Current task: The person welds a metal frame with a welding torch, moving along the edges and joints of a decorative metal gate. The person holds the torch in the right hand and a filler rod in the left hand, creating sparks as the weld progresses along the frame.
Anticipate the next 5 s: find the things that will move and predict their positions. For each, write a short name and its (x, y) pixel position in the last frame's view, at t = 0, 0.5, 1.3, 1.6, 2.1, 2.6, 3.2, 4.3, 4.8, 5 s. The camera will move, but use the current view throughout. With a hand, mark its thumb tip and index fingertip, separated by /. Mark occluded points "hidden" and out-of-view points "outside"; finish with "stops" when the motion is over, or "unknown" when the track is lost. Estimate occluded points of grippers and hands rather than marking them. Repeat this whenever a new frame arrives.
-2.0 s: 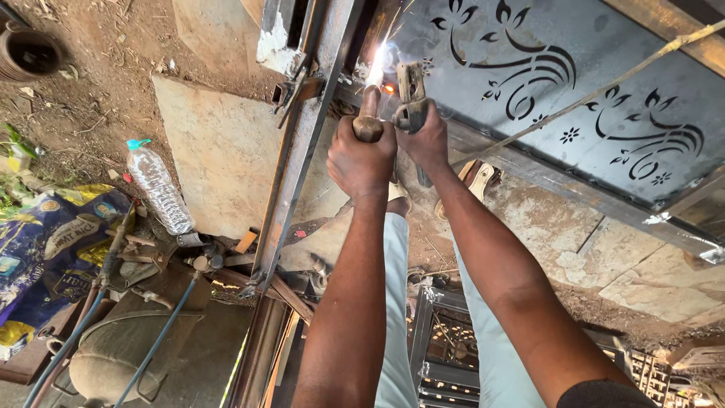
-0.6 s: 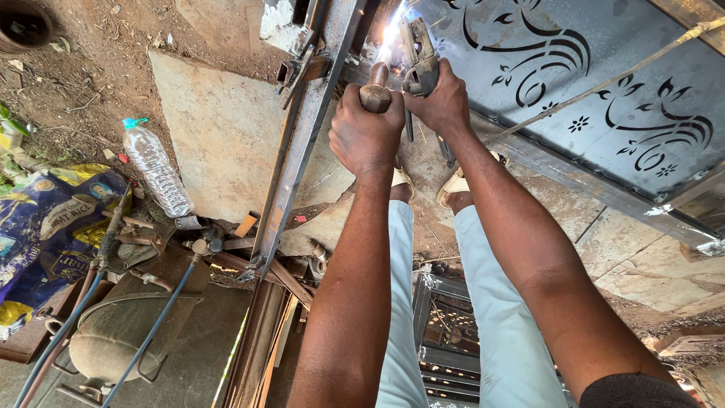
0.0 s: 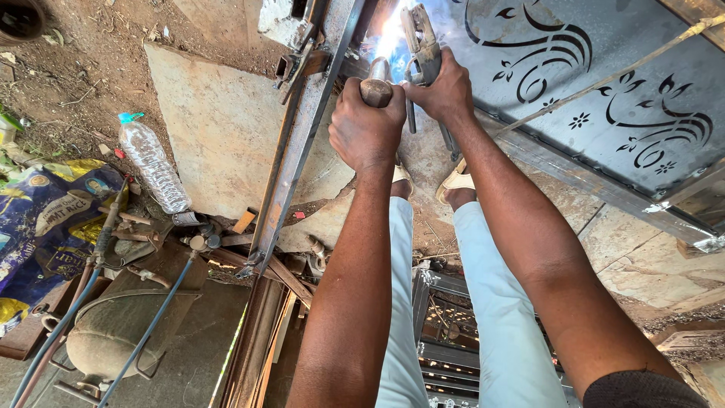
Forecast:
welding electrode holder with cable: (425, 54) (424, 52) (423, 53) (424, 51) (423, 47) (456, 63) (464, 14) outside stops
wooden-handled hammer: (377, 85) (376, 87) (378, 89) (379, 90) (380, 89) (384, 89) (403, 55) (389, 62) (398, 58) (398, 58)
left hand: (396, 87)/(368, 98) (393, 87)/(367, 101) (396, 91)/(368, 100) (396, 91)/(369, 100) (398, 91)/(369, 100) (402, 86)/(375, 99) (423, 47)/(404, 68) (395, 51)/(385, 78) (409, 45)/(392, 74) (409, 44)/(393, 73)
right hand: (405, 88)/(432, 62) (404, 86)/(433, 62) (404, 87)/(433, 61) (404, 87)/(434, 58) (405, 86)/(433, 55) (427, 90)/(454, 62) (443, 47)/(464, 12) (440, 44)/outside (438, 47)/outside (436, 47)/outside

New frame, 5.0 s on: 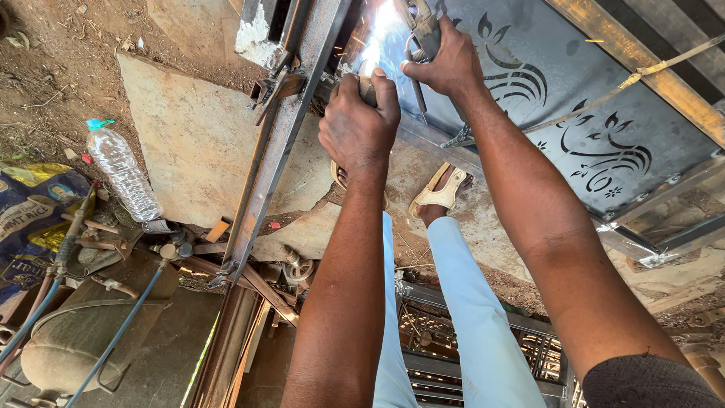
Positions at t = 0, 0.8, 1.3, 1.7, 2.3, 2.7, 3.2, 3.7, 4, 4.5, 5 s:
welding electrode holder with cable: (424, 31) (422, 28) (420, 30) (421, 35) (423, 42) (478, 74) (485, 65) (453, 26) (439, 24) (445, 10) (440, 2)
wooden-handled hammer: (368, 82) (369, 82) (368, 82) (372, 82) (388, 86) (378, 84) outside outside outside outside outside
left hand: (378, 70)/(363, 95) (379, 70)/(365, 97) (379, 68)/(365, 95) (384, 68)/(369, 93) (401, 75)/(380, 96) (385, 95)/(368, 101) outside outside outside outside outside
right hand: (407, 70)/(443, 18) (407, 70)/(437, 22) (405, 72)/(438, 24) (402, 69)/(432, 27) (399, 63)/(425, 38) (447, 76)/(471, 62) (449, 74)/(469, 66) (423, 45)/(443, 34) (415, 44)/(431, 31) (421, 31)/(430, 27) (423, 27)/(440, 20)

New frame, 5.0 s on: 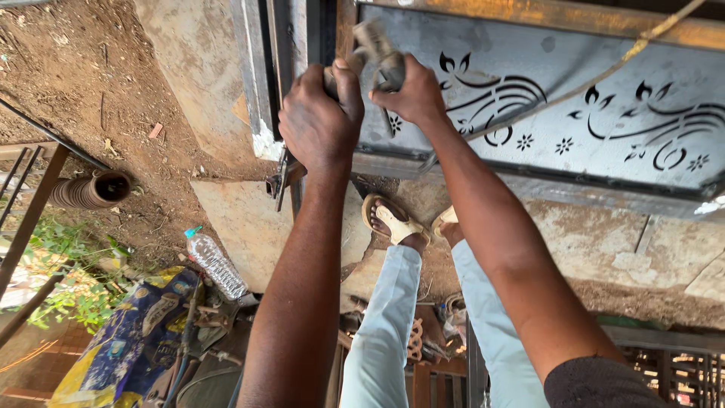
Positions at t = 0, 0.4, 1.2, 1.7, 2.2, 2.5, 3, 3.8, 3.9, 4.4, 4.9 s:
welding electrode holder with cable: (384, 61) (397, 53) (393, 68) (399, 66) (398, 67) (396, 69) (395, 68) (394, 64) stops
right hand: (375, 87)/(392, 73) (378, 72)/(391, 69) (379, 90)/(403, 59) (373, 86)/(397, 68) (377, 91)/(396, 73) (375, 91)/(397, 70) (375, 89)/(395, 68) (373, 86)/(396, 64) stops

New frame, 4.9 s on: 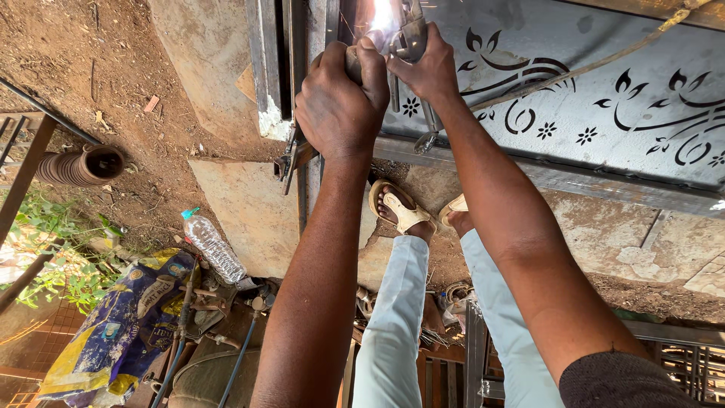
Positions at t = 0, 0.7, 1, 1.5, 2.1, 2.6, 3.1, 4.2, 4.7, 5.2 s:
welding electrode holder with cable: (411, 36) (455, 55) (461, 86) (431, 57) (428, 35) (430, 36) (428, 36) (432, 27) (505, 103) (525, 44)
wooden-handled hammer: (356, 57) (359, 52) (346, 10) outside outside outside outside outside (398, 13) outside
left hand: (364, 38)/(352, 74) (364, 35)/(352, 70) outside/(325, 10) outside outside outside outside outside (398, 5)/(383, 40) outside/(476, 0)
right hand: (389, 59)/(412, 36) (414, 79)/(447, 53) (453, 113)/(477, 79) (431, 93)/(448, 54) (419, 70)/(439, 16) (419, 72)/(442, 22) (418, 70)/(444, 16) (427, 63)/(445, 12) (482, 132)/(524, 98) (497, 67)/(518, 56)

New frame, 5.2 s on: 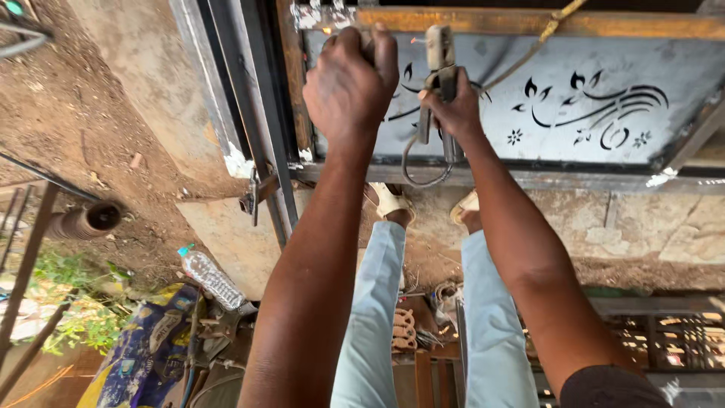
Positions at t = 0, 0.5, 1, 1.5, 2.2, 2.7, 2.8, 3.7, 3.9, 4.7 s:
welding electrode holder with cable: (442, 74) (421, 77) (410, 82) (419, 76) (423, 75) (422, 77) (423, 76) (419, 75) (418, 74) (433, 82)
wooden-handled hammer: (364, 43) (349, 30) (353, 61) (344, 59) (369, 57) (369, 57) (369, 56) (370, 55) (369, 56) (375, 60)
left hand: (375, 26)/(362, 57) (361, 12)/(350, 52) (358, 42)/(347, 76) (345, 43)/(339, 74) (389, 45)/(360, 65) (380, 38)/(360, 53) (386, 41)/(358, 52) (382, 40)/(360, 58) (383, 38)/(359, 58) (381, 46)/(366, 74)
right hand: (421, 96)/(440, 83) (402, 101)/(424, 82) (397, 109)/(424, 81) (405, 101)/(421, 77) (396, 98)/(420, 77) (392, 95)/(421, 68) (393, 95)/(421, 68) (391, 96)/(428, 66) (389, 96)/(430, 62) (416, 108)/(432, 85)

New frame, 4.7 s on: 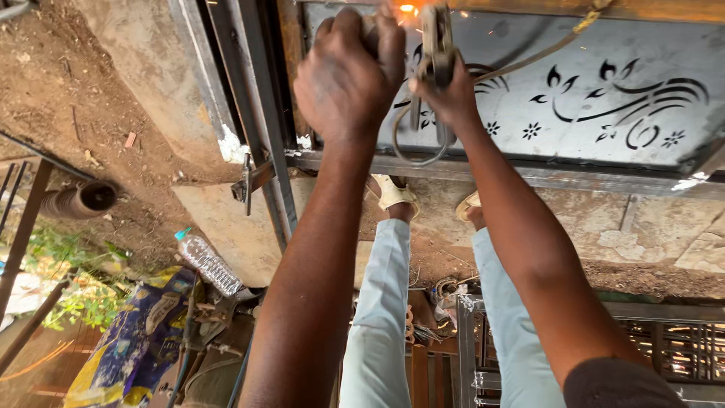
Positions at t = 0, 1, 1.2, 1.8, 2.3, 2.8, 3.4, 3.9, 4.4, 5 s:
welding electrode holder with cable: (437, 57) (556, 94) (522, 75) (482, 50) (479, 57) (478, 54) (476, 54) (510, 70) (593, 65) (607, 10)
wooden-handled hammer: (373, 28) (527, 31) (535, 33) (524, 25) (528, 28) (532, 25) (527, 29) (527, 32) (516, 23) (515, 25)
left hand: (381, 11)/(363, 46) (541, 22)/(505, 55) (556, 29)/(521, 27) (543, 19)/(504, 48) (547, 15)/(510, 46) (549, 12)/(511, 48) (544, 14)/(508, 50) (543, 23)/(508, 56) (529, 41)/(500, 67) (534, 38)/(502, 60)
right hand: (417, 85)/(435, 59) (530, 107)/(544, 93) (503, 92)/(512, 83) (463, 81)/(503, 48) (462, 90)/(500, 54) (463, 87)/(498, 53) (460, 87)/(507, 48) (492, 99)/(519, 72) (569, 99)/(603, 66) (590, 26)/(615, 12)

